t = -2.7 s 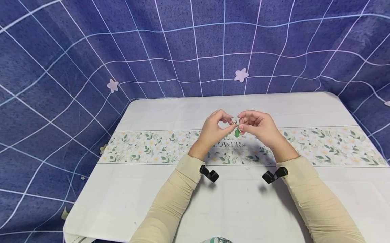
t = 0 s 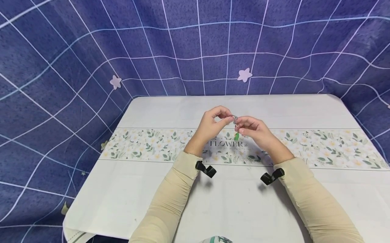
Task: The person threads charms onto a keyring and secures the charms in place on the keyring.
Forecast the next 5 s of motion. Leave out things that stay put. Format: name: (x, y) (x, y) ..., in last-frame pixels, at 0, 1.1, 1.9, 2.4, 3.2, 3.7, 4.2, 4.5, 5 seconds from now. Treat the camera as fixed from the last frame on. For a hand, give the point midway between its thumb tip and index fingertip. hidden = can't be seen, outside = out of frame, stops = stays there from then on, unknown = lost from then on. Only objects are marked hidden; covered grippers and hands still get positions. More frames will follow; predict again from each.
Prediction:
metal keyring with green charm: (236, 126) (235, 125) (234, 124) (234, 125) (237, 133) (236, 138) (237, 140) stops
left hand: (228, 118) (226, 116) (220, 115) (219, 119) (220, 130) (220, 135) (220, 137) stops
right hand: (234, 127) (230, 134) (234, 130) (240, 128) (243, 133) (243, 138) (242, 140) stops

